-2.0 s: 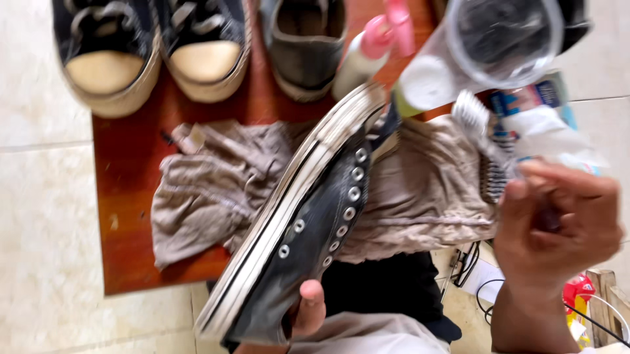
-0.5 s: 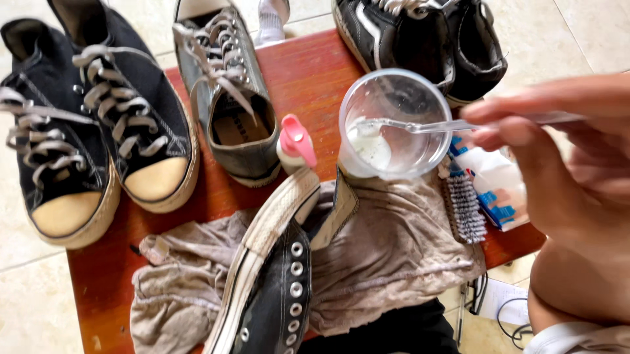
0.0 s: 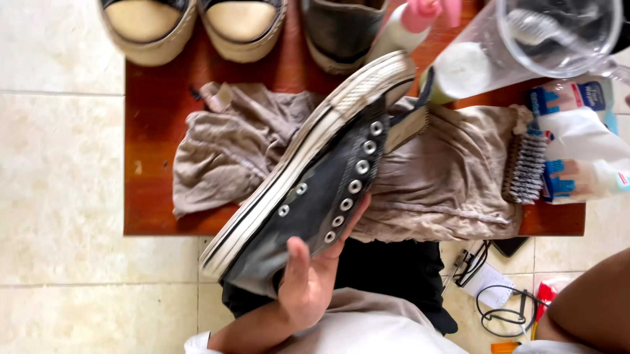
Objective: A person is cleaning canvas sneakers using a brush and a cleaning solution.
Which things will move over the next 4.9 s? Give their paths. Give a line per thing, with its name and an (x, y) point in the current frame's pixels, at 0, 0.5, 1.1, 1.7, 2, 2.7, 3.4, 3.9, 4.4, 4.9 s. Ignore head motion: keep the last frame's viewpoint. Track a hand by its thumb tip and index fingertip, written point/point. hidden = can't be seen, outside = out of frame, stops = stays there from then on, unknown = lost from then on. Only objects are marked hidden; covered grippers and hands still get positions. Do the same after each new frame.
dark gray canvas sneaker without laces: (315, 177) (300, 188) (309, 175) (300, 181) (303, 178) (321, 186) (324, 203) (325, 205) (331, 206) (312, 213)
clear-handled toothbrush: (581, 47) (495, 168) (365, 226) (357, 252) (356, 260) (399, 190) (395, 204) (400, 204) (386, 234) (472, 248)
left hand: (286, 245)/(349, 193) (294, 250)/(327, 194) (309, 227)/(338, 215) (292, 228)/(333, 200) (299, 235)/(343, 216) (319, 252)/(347, 219) (348, 267)/(347, 221) (344, 270)/(346, 234) (344, 270)/(355, 237) (303, 250)/(319, 234)
right hand: (580, 138)/(592, 128) (541, 182)/(562, 160) (388, 223)/(383, 208) (387, 237)/(381, 235) (393, 242)/(380, 245) (410, 217)/(406, 214) (415, 235)/(410, 213) (409, 239)/(399, 223) (401, 243)/(391, 230) (486, 249)/(485, 242)

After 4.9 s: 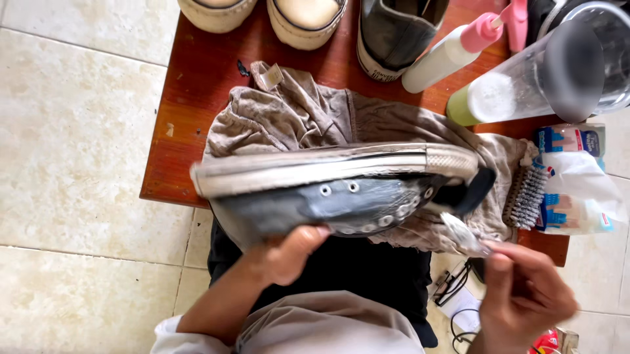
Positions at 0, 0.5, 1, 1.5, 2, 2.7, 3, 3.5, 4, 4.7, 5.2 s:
dark gray canvas sneaker without laces: (340, 192) (352, 183) (340, 182) (363, 184) (359, 186) (397, 170) (395, 191) (383, 184) (388, 180) stops
clear-handled toothbrush: (482, 248) (457, 207) (406, 144) (411, 202) (394, 214) (454, 149) (450, 147) (451, 147) (426, 164) (470, 142) (457, 154)
left hand: (326, 225)/(341, 213) (330, 137)/(346, 135) (333, 145)/(338, 106) (370, 147)/(382, 124) (361, 148)/(380, 129) (386, 156)/(387, 130) (368, 172)/(411, 128) (366, 153)/(408, 113) (380, 149)/(410, 97) (387, 150)/(417, 97) (385, 153)/(415, 102)
right hand: (497, 248)/(494, 243) (476, 194)/(480, 195) (421, 136)/(437, 149) (429, 188)/(442, 203) (425, 189)/(438, 212) (454, 165)/(464, 188) (451, 165)/(464, 197) (454, 159)/(467, 182) (447, 162)/(460, 183) (471, 152)/(478, 174) (465, 154)/(480, 174)

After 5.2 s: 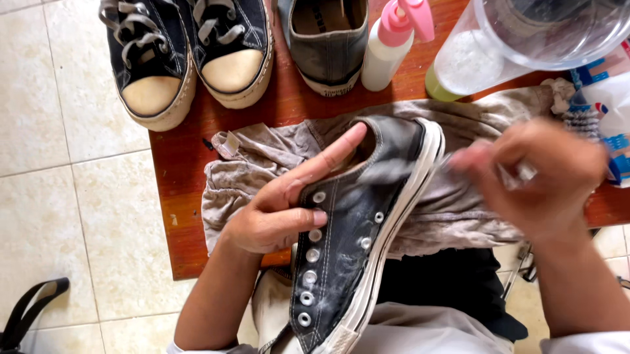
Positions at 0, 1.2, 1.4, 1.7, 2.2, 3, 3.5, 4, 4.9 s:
clear-handled toothbrush: (438, 165) (445, 152) (409, 201) (404, 221) (382, 257) (392, 237) (387, 215) (426, 160) (444, 154)
left hand: (328, 221)/(362, 134) (329, 226)/(358, 134) (329, 228)/(361, 133) (328, 218)/(356, 131) (324, 221)/(355, 133) (318, 214)/(350, 133) (316, 216)/(358, 131) (321, 210)/(360, 131) (322, 216)/(347, 122)
right hand: (445, 165)/(475, 180) (450, 153)/(468, 171) (429, 177)/(458, 191) (431, 194)/(455, 203) (415, 207)/(445, 225) (414, 198)/(452, 214) (399, 206)/(437, 211) (427, 179)/(460, 194) (450, 157)/(477, 173)

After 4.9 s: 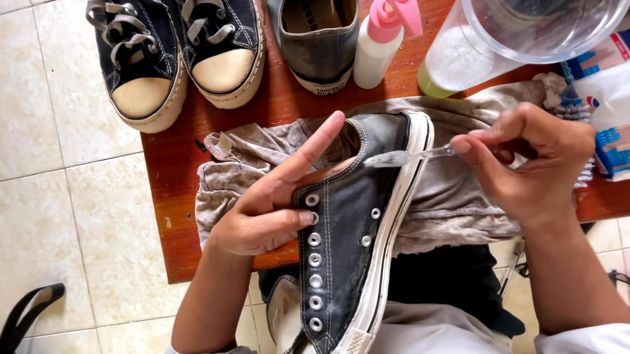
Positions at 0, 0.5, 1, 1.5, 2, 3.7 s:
dark gray canvas sneaker without laces: (356, 232) (359, 232) (354, 231) (356, 232) (354, 229) (369, 225)
clear-handled toothbrush: (438, 151) (425, 193) (402, 252) (428, 188) (430, 156) hidden
left hand: (316, 218)/(339, 123) (315, 212)/(343, 138) (313, 216)/(345, 139) (311, 214)/(347, 140) (312, 215)/(346, 139) (324, 222)/(358, 148)
right hand: (444, 154)/(471, 170) (434, 181)/(471, 188) (436, 211)/(457, 223) (437, 189)/(462, 201) (435, 164)/(464, 170) unknown

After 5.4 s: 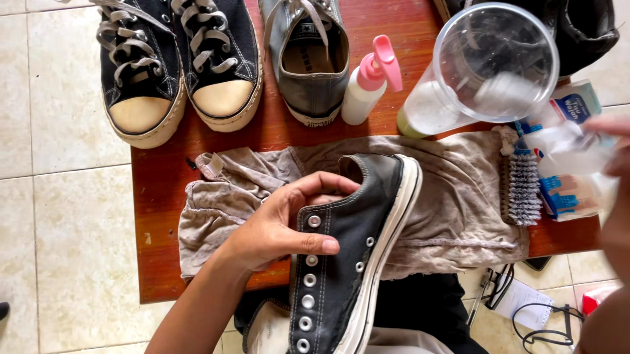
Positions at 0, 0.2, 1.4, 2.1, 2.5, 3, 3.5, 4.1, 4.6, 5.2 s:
dark gray canvas sneaker without laces: (343, 258) (351, 262) (361, 279) (365, 275) (359, 267) (398, 264) (328, 250) (325, 253) (320, 245) (323, 243)
clear-handled toothbrush: hidden (464, 204) (398, 261) (450, 266) (420, 257) (397, 270) (391, 257) (387, 207) (392, 243) (391, 228)
left hand: (335, 250)/(356, 188) (336, 261)/(365, 192) (358, 297)/(382, 230) (335, 314)/(380, 252) (343, 300)/(385, 236) (348, 301)/(414, 238) (372, 253)/(357, 210) (337, 254)/(362, 203) (327, 255)/(354, 210) (328, 255)/(357, 210)

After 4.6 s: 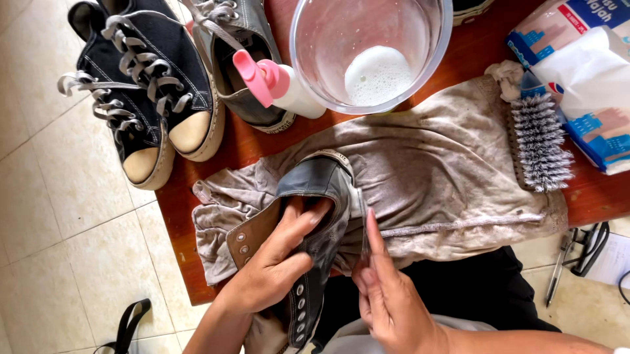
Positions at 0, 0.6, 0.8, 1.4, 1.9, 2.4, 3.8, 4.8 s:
clear-handled toothbrush: (364, 234) (359, 220) (359, 211) (365, 242) (352, 195) (366, 238) (367, 241) (373, 204)
left hand: (307, 253)/(325, 205) (307, 254)/(327, 205) (310, 252)/(331, 204) (309, 254)/(330, 206) (309, 253)/(330, 205) (307, 252)/(328, 204) (308, 251)/(328, 196) (305, 258)/(308, 192)
right hand: (361, 261)/(372, 200) (362, 259)/(367, 199) (362, 254)/(366, 194) (365, 268)/(370, 210) (359, 244)/(361, 183) (365, 267)/(369, 207) (371, 266)/(364, 209) (385, 214)/(378, 213)

